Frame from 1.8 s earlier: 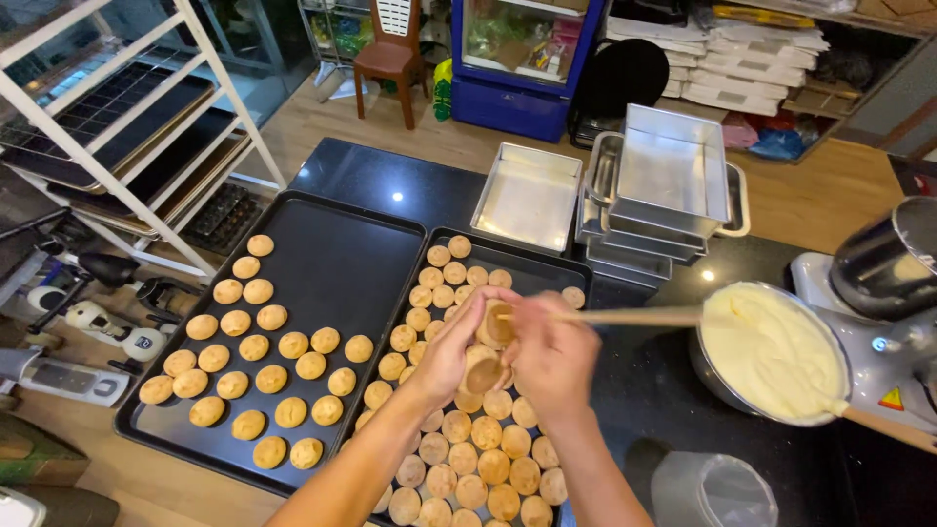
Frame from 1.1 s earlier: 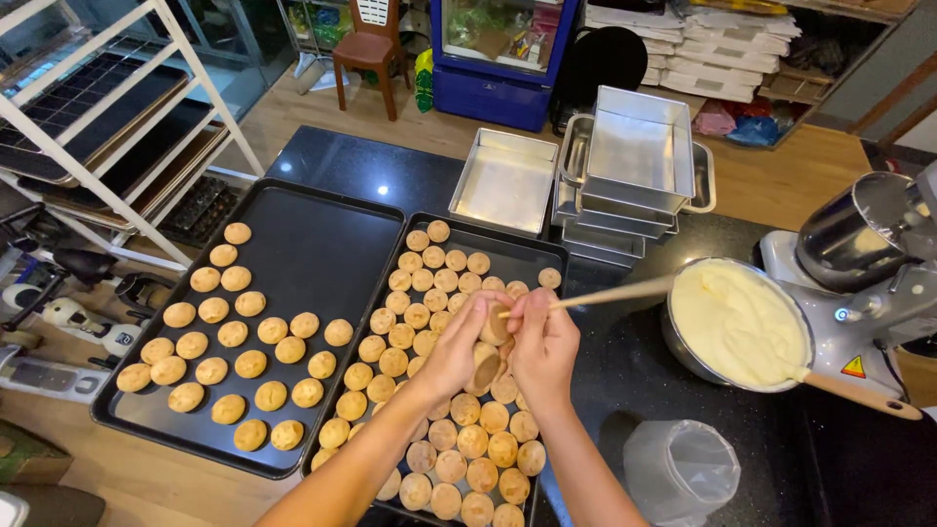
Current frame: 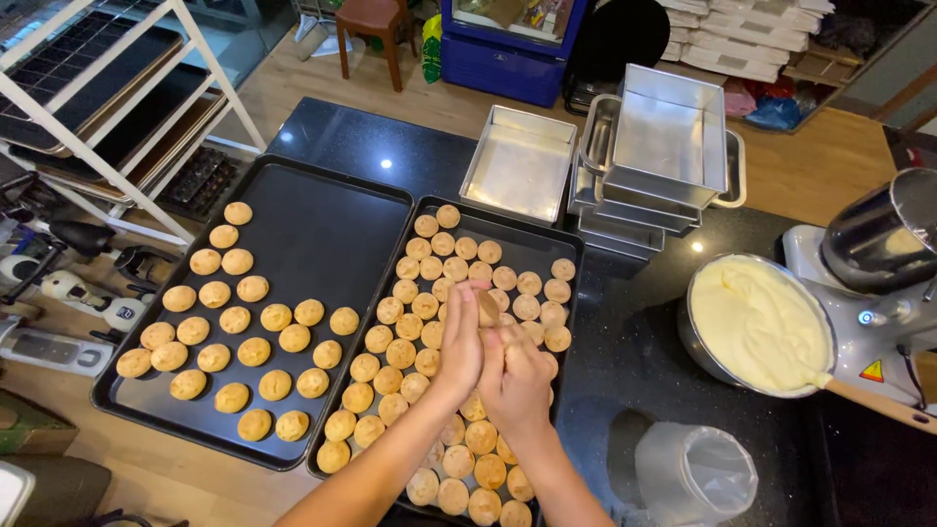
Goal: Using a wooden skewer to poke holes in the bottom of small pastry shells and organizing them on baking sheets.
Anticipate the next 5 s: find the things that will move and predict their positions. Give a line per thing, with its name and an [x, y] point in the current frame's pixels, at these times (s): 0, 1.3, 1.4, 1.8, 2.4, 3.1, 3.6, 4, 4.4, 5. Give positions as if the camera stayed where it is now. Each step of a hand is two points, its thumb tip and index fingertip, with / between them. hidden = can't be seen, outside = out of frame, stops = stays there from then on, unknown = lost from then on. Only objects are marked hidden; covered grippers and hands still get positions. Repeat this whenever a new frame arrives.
wooden skewer: [558, 368] [552, 262] [543, 253] [546, 254] [562, 291] [549, 287] [531, 271] [554, 301] [581, 315] [607, 304]
small round pastry shell: [237, 212] [237, 212] [237, 212] [237, 212] [237, 212] hidden hidden [335, 264] [464, 300] [502, 318]
small round pastry shell: [224, 236] [224, 236] [224, 236] hidden hidden hidden hidden hidden [454, 344] [496, 364]
left hand: [463, 291]/[487, 289] [340, 187]/[322, 169] [286, 210]/[256, 184] [283, 211]/[256, 191] [320, 232]/[285, 216] [339, 233]/[321, 208] [348, 252]/[331, 244] [348, 266]/[332, 261] [429, 277]/[479, 281] [477, 304]/[512, 301]
right hand: [491, 335]/[487, 343] [508, 261]/[495, 282] [496, 257]/[486, 279] [498, 259]/[488, 285] [510, 292]/[495, 313] [505, 286]/[490, 305] [486, 272]/[472, 296] [507, 302]/[492, 327] [509, 285]/[497, 303] [533, 304]/[522, 323]

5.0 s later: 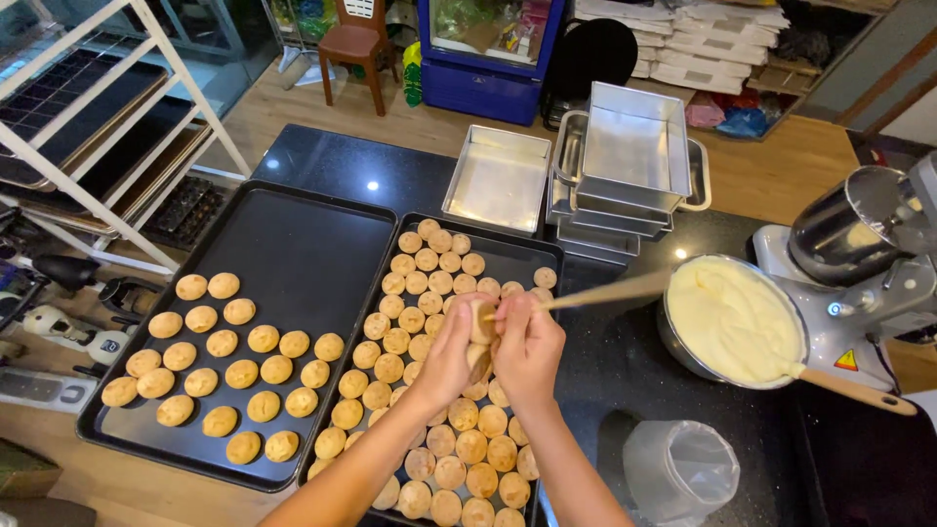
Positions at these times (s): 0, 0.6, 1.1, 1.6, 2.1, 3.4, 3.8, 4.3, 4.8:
wooden skewer: [577, 300] [568, 369] [537, 345] [623, 372] [567, 292] [504, 288] [497, 353] [608, 348] [531, 353]
small round pastry shell: [483, 319] [486, 302] [489, 261] [501, 224] hidden hidden hidden hidden hidden
small round pastry shell: [477, 360] [478, 346] [490, 318] hidden hidden hidden hidden hidden hidden
small round pastry shell: [263, 338] [263, 338] [263, 338] [263, 338] [263, 338] [401, 326] [428, 333] [438, 324] [445, 329]
small round pastry shell: [294, 344] [294, 344] [294, 344] [294, 344] [294, 344] [412, 294] [436, 296] [443, 286] [449, 294]
left hand: [459, 305]/[492, 302] [452, 290]/[492, 289] [474, 287]/[497, 287] [512, 270]/[516, 249] [380, 266]/[367, 250] [378, 271]/[423, 271] [408, 277]/[448, 280] [418, 269]/[458, 272] [424, 276]/[462, 279]
right hand: [509, 303]/[500, 321] [497, 338]/[489, 348] [501, 322]/[497, 332] [573, 345]/[556, 358] [514, 288]/[501, 307] [435, 275]/[427, 291] [444, 296]/[440, 303] [516, 315]/[497, 330] [463, 319]/[457, 333]

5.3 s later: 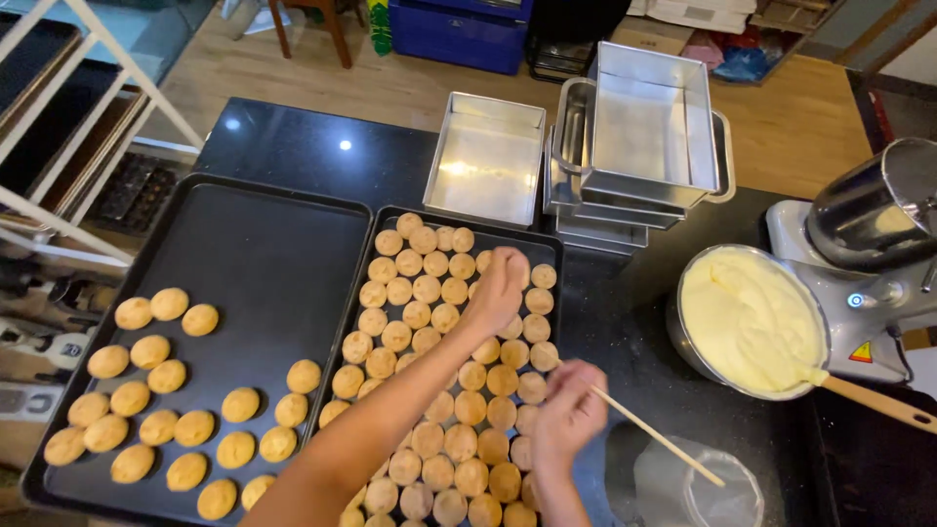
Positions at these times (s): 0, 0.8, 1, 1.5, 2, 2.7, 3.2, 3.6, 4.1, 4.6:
wooden skewer: [632, 419] [524, 339] [496, 342] [518, 355] [532, 351] [549, 329] [588, 449] [582, 459] [603, 453] [612, 413]
small round pastry shell: [303, 376] [303, 376] [303, 376] [285, 325] [363, 334] [462, 381] [469, 356] [463, 358] [502, 324] [530, 272]
small round pastry shell: [240, 404] hidden hidden hidden [361, 386] [419, 405] [470, 422] [462, 416] [503, 363] hidden
left hand: [515, 258]/[520, 256] [294, 367]/[270, 335] [284, 390]/[279, 358] [301, 331]/[280, 308] [332, 326]/[372, 314] [456, 395]/[472, 366] [433, 346]/[483, 338] [431, 347]/[479, 334] [480, 315]/[497, 302] [537, 279]/[500, 259]
right hand: [582, 367]/[560, 374] [470, 330]/[458, 350] [439, 345]/[427, 366] [464, 353]/[450, 371] [454, 344]/[439, 362] [486, 359]/[477, 377] [521, 424]/[507, 436] [490, 421]/[481, 433] [538, 390]/[522, 397] [589, 384]/[568, 398]

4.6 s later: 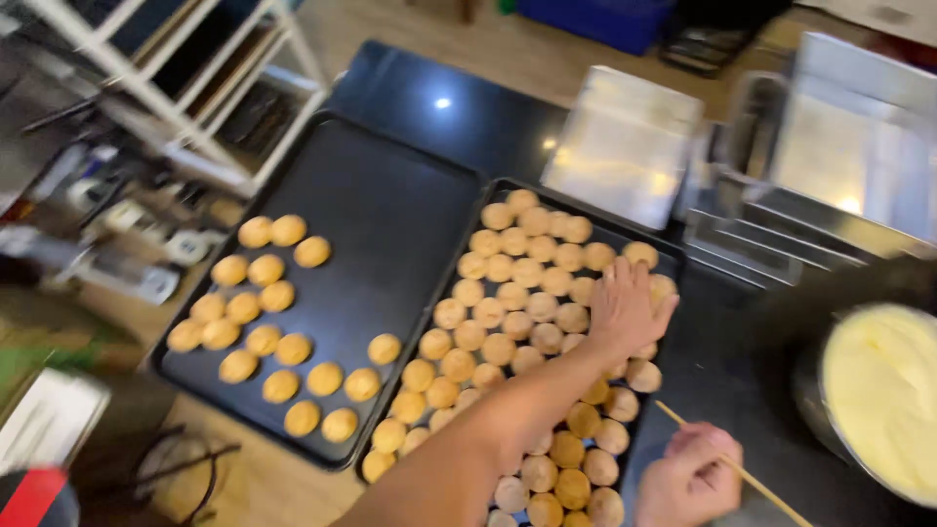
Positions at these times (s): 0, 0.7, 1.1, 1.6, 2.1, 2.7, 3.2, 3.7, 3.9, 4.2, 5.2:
wooden skewer: [735, 468] [632, 366] [634, 352] [658, 428] [726, 492] [736, 484] [743, 480] [627, 395] [594, 373] [608, 388] [649, 427]
small round pastry shell: [312, 252] [357, 220] [435, 253] [530, 365] [585, 382] [566, 350] hidden hidden hidden hidden hidden
small round pastry shell: [287, 230] [378, 266] [432, 287] [509, 421] [564, 437] [562, 394] hidden hidden hidden hidden hidden
small round pastry shell: [293, 348] [293, 348] [293, 348] [293, 348] [293, 348] [293, 348] [293, 348] [302, 344] [306, 342] [337, 347] [519, 375]
small round pastry shell: [263, 340] [263, 340] [263, 340] [263, 340] [263, 340] [263, 340] [263, 340] [273, 334] [277, 331] [309, 346] [502, 433]
small round pastry shell: [277, 296] [277, 296] [277, 296] [277, 296] [277, 296] [277, 296] [277, 296] [277, 296] [277, 296] [299, 287] [323, 274]
left hand: [667, 299]/[630, 267] [383, 229]/[354, 207] [418, 237]/[438, 237] [500, 328]/[550, 332] [549, 342]/[592, 342] [534, 330]/[562, 316] [633, 300]/[626, 277] [323, 341]/[283, 327] [327, 333]/[272, 322] [326, 296]/[270, 288] [493, 354]/[540, 348]
right hand: [715, 429]/[682, 434] [569, 339]/[552, 352] [564, 325]/[545, 342] [563, 366]/[545, 373] [639, 408]/[616, 407] [575, 406]/[568, 409] [680, 419]/[648, 424] [575, 370]/[554, 385] [535, 357]/[518, 376] [546, 372]/[528, 390] [561, 390]/[547, 399]

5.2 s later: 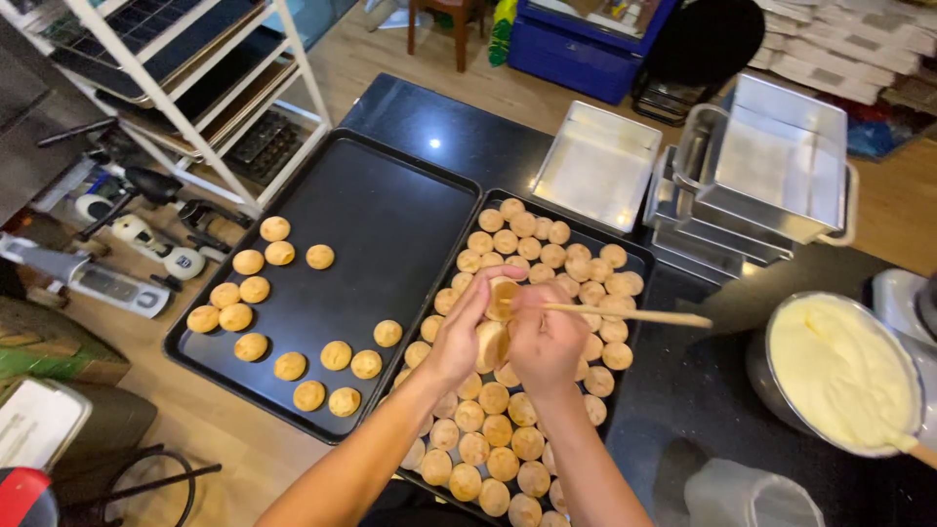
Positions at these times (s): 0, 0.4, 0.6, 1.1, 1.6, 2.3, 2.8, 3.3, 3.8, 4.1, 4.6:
wooden skewer: [603, 310] [651, 324] [667, 329] [694, 443] [673, 421] [610, 439] [509, 386] [520, 382] [509, 358] [534, 353] [572, 319]
small round pastry shell: [502, 299] [556, 321] [578, 347] [615, 375] [614, 407] hidden hidden hidden hidden hidden hidden
small round pastry shell: [490, 346] [547, 383] [569, 397] [599, 429] [612, 446] hidden hidden hidden hidden hidden hidden
small round pastry shell: [387, 334] [387, 334] [387, 334] [387, 334] [387, 334] [387, 334] [393, 323] [400, 310] [429, 326] [453, 327] [477, 318]
small round pastry shell: [366, 365] [366, 365] [366, 365] [366, 365] [366, 365] [366, 365] [374, 354] [384, 342] [411, 369] [436, 370] [462, 361]
left hand: [480, 279]/[518, 276] [538, 309]/[555, 300] [548, 316]/[569, 309] [554, 325]/[593, 325] [566, 359]/[582, 348] [484, 286]/[478, 252] [392, 319]/[388, 295] [378, 292]/[409, 287] [400, 307]/[441, 305] [427, 303]/[471, 302] [463, 304]/[493, 299]
right hand: [535, 287]/[525, 304] [565, 324]/[555, 333] [594, 320]/[575, 336] [607, 397]/[591, 410] [605, 408]/[589, 419] [555, 392]/[538, 401] [463, 359]/[451, 372] [454, 341]/[435, 355] [446, 329]/[438, 347] [467, 325]/[458, 339] [507, 308]/[493, 326]

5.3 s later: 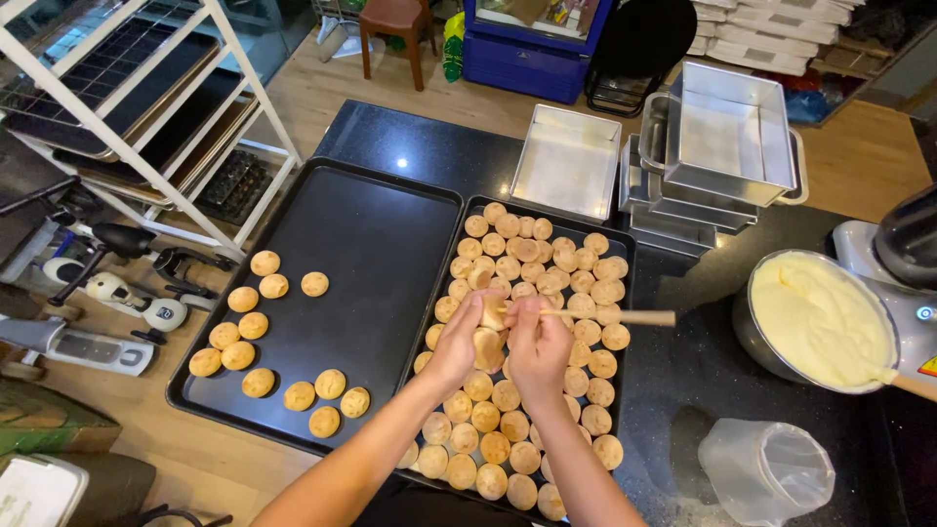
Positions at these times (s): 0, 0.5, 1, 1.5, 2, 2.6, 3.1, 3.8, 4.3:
wooden skewer: [586, 313] [633, 360] [559, 368] [580, 369] [608, 373] [597, 335] [515, 329] [499, 340] [481, 320]
small round pastry shell: [488, 348] [478, 344] [476, 339] [490, 340] [512, 336] hidden hidden hidden hidden
small round pastry shell: [329, 384] [329, 384] [329, 384] [329, 384] [329, 384] [329, 384] [356, 327] [402, 332] [433, 338]
small round pastry shell: [354, 403] [354, 403] [354, 403] [354, 403] [354, 403] hidden hidden [398, 373] [435, 375]
left hand: [473, 295]/[503, 294] [469, 292]/[496, 295] [457, 290]/[488, 294] [470, 297]/[502, 300] [493, 283]/[491, 282] [413, 361]/[393, 322] [377, 342]/[368, 318] [379, 315]/[420, 316] [425, 332]/[452, 322]
right hand: [527, 303]/[511, 317] [546, 327]/[529, 341] [497, 337]/[489, 347] [520, 338]/[510, 351] [553, 339]/[534, 350] [542, 317]/[526, 332] [470, 323]/[456, 343] [428, 320]/[421, 339] [452, 317]/[450, 340]

